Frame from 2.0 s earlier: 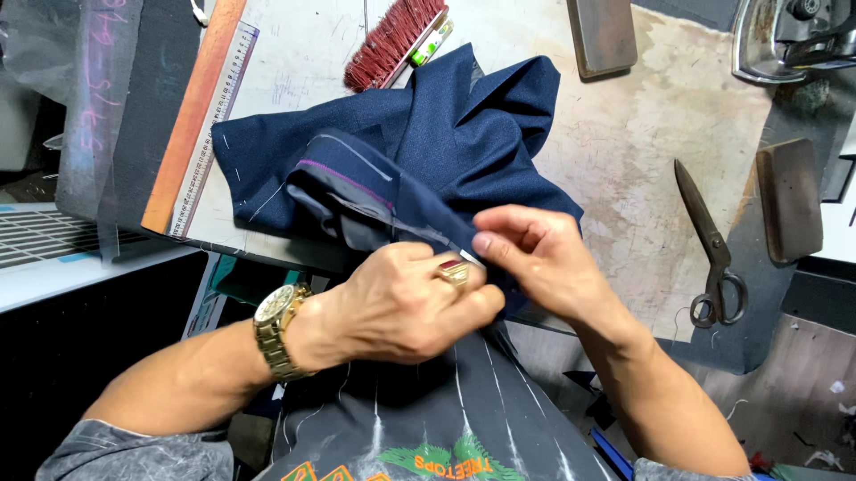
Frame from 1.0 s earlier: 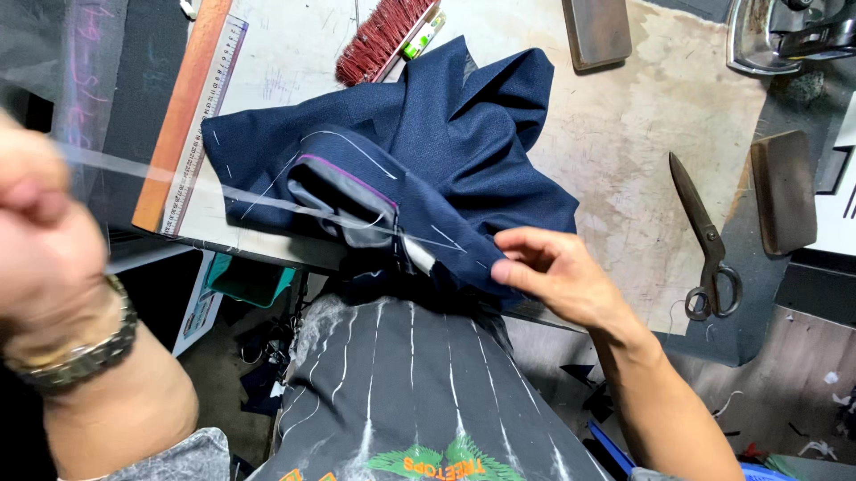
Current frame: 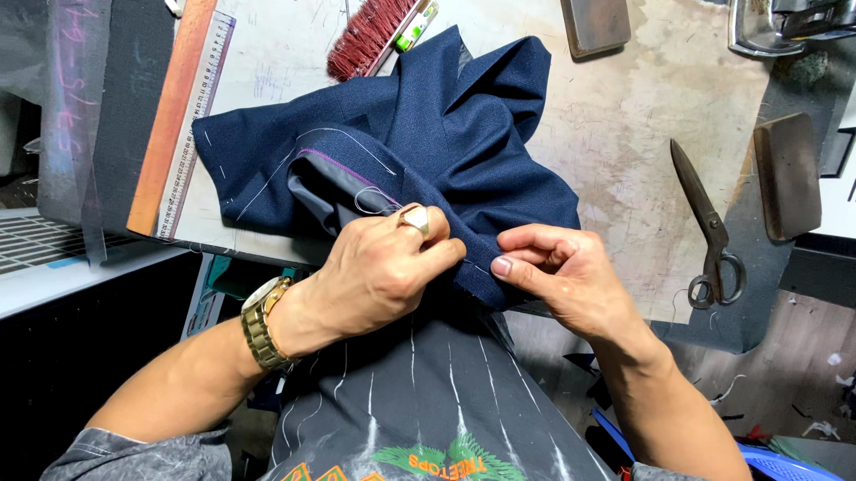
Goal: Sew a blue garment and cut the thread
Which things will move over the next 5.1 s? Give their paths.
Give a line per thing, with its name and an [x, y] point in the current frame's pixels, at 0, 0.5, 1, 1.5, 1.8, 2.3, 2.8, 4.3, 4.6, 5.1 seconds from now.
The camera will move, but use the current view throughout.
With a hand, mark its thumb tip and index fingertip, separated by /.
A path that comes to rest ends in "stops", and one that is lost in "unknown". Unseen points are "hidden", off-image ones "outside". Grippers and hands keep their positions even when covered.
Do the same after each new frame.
needle with white thread: [372, 200] [375, 206] [391, 217] [343, 285] [238, 228] [401, 188] [406, 181] [443, 221] [431, 244] [322, 182]
left hand: [439, 249]/[451, 251] [451, 251]/[458, 264] [467, 282]/[482, 282] [145, 350]/[162, 350] [21, 191]/[1, 237] [432, 236]/[454, 243] [455, 243]/[456, 255] [459, 287]/[482, 287] [494, 328]/[498, 335] [59, 44]/[94, 103]
right hand: [496, 270]/[496, 246] [498, 271]/[496, 250] [497, 264]/[495, 249] [505, 242]/[508, 235] [514, 268]/[511, 246] [525, 285]/[521, 250] [523, 283]/[520, 256] [510, 264]/[506, 240] [497, 260]/[491, 236] [522, 289]/[520, 260]

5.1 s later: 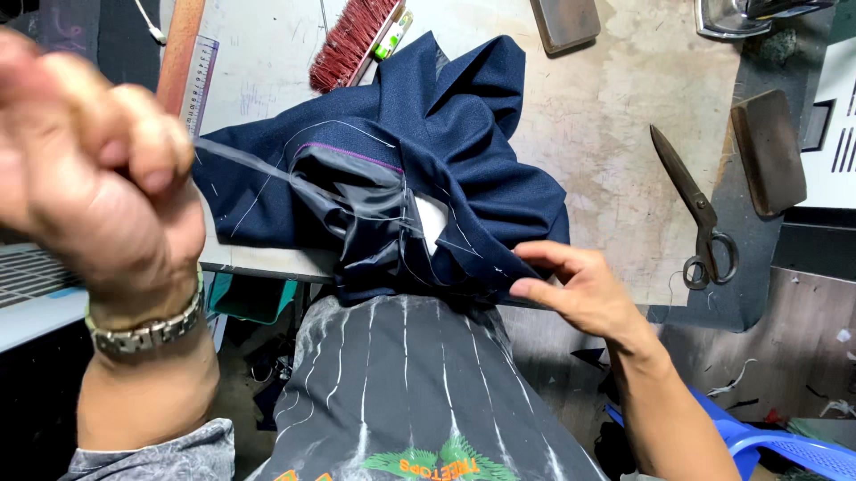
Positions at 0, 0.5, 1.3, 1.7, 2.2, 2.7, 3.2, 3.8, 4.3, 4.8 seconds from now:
navy blue jacket: [391, 171] [391, 165] [393, 164] [394, 165] [392, 165] [389, 165] [388, 164] [396, 176] [404, 177] [415, 188]
needle with white thread: [308, 187] [431, 184] [433, 178] [428, 183] [427, 188] [421, 207] [416, 217] [489, 245] [526, 372] [628, 409]
large tailor's shears: [701, 214] [701, 214] [701, 214] [701, 214] [701, 214] [701, 214] [701, 214] [701, 214] [701, 214] [693, 182]
left hand: [50, 70]/[85, 125] [450, 235]/[451, 246] [453, 233]/[472, 241] [460, 244]/[465, 254] [468, 250]/[462, 261] [502, 309]/[487, 318] [496, 321]/[482, 323] [553, 337]/[542, 337] outside outside
right hand: [517, 283]/[513, 255] [520, 269]/[517, 244] [511, 271]/[506, 253] [510, 274]/[503, 256] [511, 276]/[496, 259] [485, 265]/[471, 254] [481, 266]/[471, 245] [510, 241]/[502, 217] [563, 220]/[551, 203] [672, 169]/[681, 151]

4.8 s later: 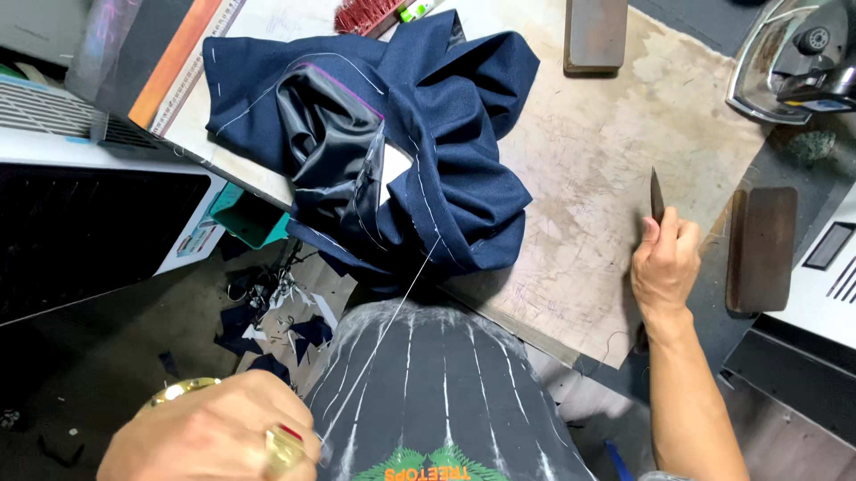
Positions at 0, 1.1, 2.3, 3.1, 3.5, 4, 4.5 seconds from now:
needle with white thread: [379, 341] hidden [378, 165] [371, 129] [306, 117] [333, 128] [289, 108]
large tailor's shears: [661, 240] [582, 263] [634, 197] stops
left hand: outside [340, 427]/[338, 420] [275, 10]/[284, 21] [257, 39]/[258, 41] [199, 83]/[200, 92] [235, 143]/[238, 143] [368, 79]/[379, 71]
right hand: [647, 221]/[665, 209] [521, 218]/[542, 236] [446, 253]/[456, 221] [484, 196]/[512, 154] outside outside [605, 2]/outside

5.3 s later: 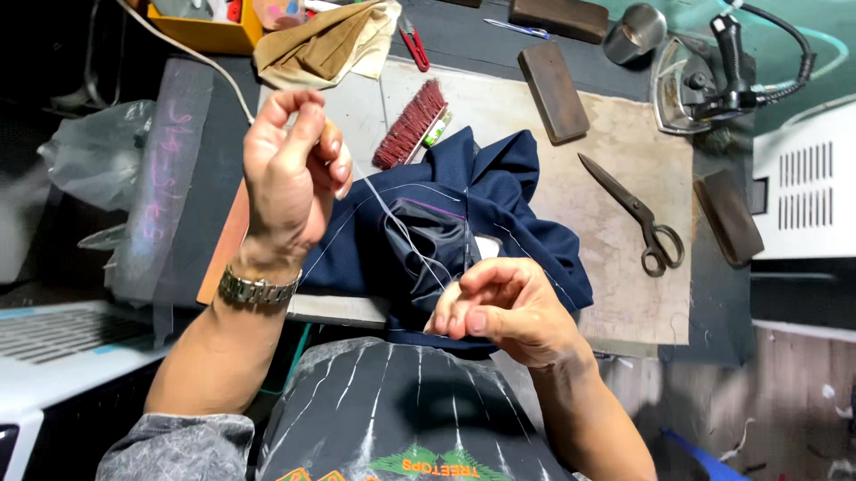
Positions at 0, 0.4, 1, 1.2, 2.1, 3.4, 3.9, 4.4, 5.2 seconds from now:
needle with white thread: [401, 234] [391, 229] [417, 270] [368, 274] [316, 239] outside hidden hidden hidden
left hand: [316, 106]/[315, 100] [301, 156]/[300, 148] [353, 367]/[364, 359] [270, 304]/[293, 308] [207, 154]/[205, 154] outside [76, 265]/[91, 262] [118, 258]/[127, 261] unknown
right hand: [465, 326]/[461, 283] [502, 323]/[507, 254] [474, 206]/[483, 191] [422, 259]/[411, 258] [396, 304]/[440, 315] [455, 272]/[459, 264] [472, 258]/[475, 254] [474, 259]/[475, 258] [579, 185]/[565, 199]

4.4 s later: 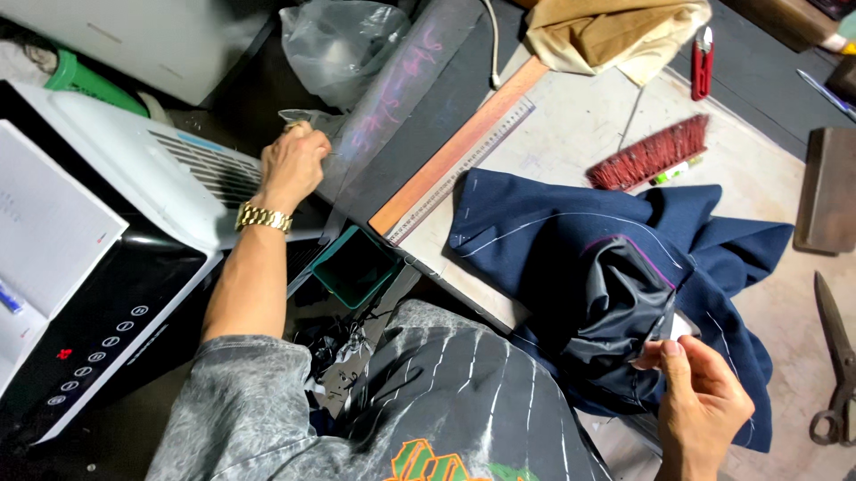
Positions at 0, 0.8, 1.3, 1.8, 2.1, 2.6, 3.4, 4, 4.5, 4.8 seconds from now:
navy blue jacket: [629, 287] [629, 287] [629, 287] [629, 287] [629, 287] [629, 287] [629, 287] [629, 287] [644, 289] [656, 305]
large tailor's shears: [840, 358] [840, 358] [840, 358] [840, 358] [840, 358] outside outside outside outside outside
red bristle brush: [649, 154] [649, 154] [649, 154] [649, 154] [657, 146] [602, 87] [614, 106] [707, 102] stops
small green and white lighter: [673, 172] [673, 172] [673, 172] [673, 172] [690, 164] [651, 81] outside hidden hidden hidden
dark rectangular weight block: [828, 190] [828, 190] [828, 190] [828, 190] [828, 190] [828, 190] [842, 158] outside stops
right hand: [672, 341]/[672, 338] outside/[830, 340] outside outside outside [842, 365]/outside [816, 195]/[834, 181] outside [694, 387]/[687, 365] [704, 409]/[699, 393]

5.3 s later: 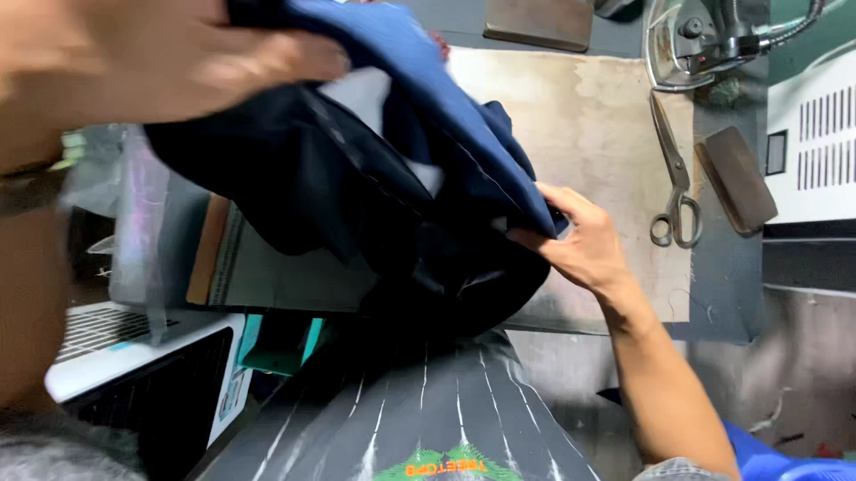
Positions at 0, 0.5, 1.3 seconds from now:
navy blue jacket: [388, 167] [363, 177] [433, 218]
left hand: [299, 64]/[339, 39] [245, 78]/[197, 62] [341, 275]/[353, 251]
right hand: [513, 241]/[520, 194] [482, 242]/[488, 225] [625, 213]/[638, 180]

